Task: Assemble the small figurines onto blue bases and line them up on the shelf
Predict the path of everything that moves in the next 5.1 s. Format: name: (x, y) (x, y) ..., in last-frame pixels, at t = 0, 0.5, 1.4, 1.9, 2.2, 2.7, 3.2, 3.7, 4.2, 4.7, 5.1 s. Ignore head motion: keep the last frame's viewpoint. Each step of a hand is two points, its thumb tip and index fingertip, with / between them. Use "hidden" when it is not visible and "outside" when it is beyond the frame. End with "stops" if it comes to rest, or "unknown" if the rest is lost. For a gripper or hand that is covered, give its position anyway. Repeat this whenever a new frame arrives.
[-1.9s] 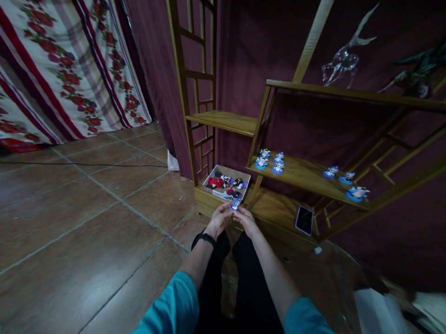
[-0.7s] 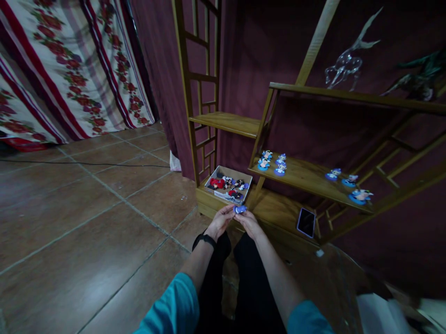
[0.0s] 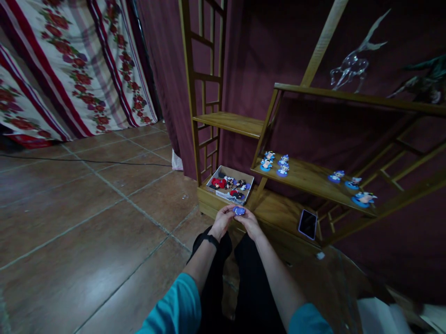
right hand: (237, 218)/(238, 207) (239, 215)/(238, 209) stops

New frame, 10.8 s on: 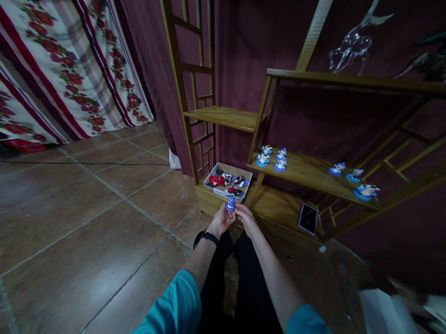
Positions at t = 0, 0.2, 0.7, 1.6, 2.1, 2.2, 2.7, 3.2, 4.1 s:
left hand: (225, 203)/(234, 207) (227, 203)/(234, 206) (233, 208)/(234, 203) (236, 211)/(234, 203) stops

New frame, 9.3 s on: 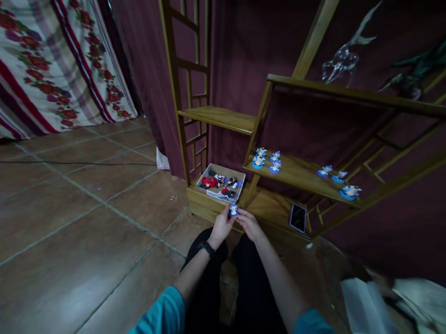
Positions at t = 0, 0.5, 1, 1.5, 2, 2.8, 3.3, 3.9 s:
small purple and white figurine on a base: (233, 211) (235, 209) (239, 209) (239, 211) (238, 209) (238, 209) (239, 212) (243, 211)
left hand: (235, 218)/(233, 205) (237, 217)/(233, 207) (239, 218)/(235, 212) (240, 220)/(237, 212) (238, 216)/(238, 210) (237, 216)/(237, 210) (239, 220)/(239, 212) (244, 220)/(245, 213)
right hand: (238, 217)/(236, 210) (240, 217)/(238, 210) (241, 217)/(239, 211) (242, 219)/(240, 212) (243, 217)/(241, 211) (243, 217)/(240, 212) (243, 218)/(241, 212) (247, 217)/(247, 215)

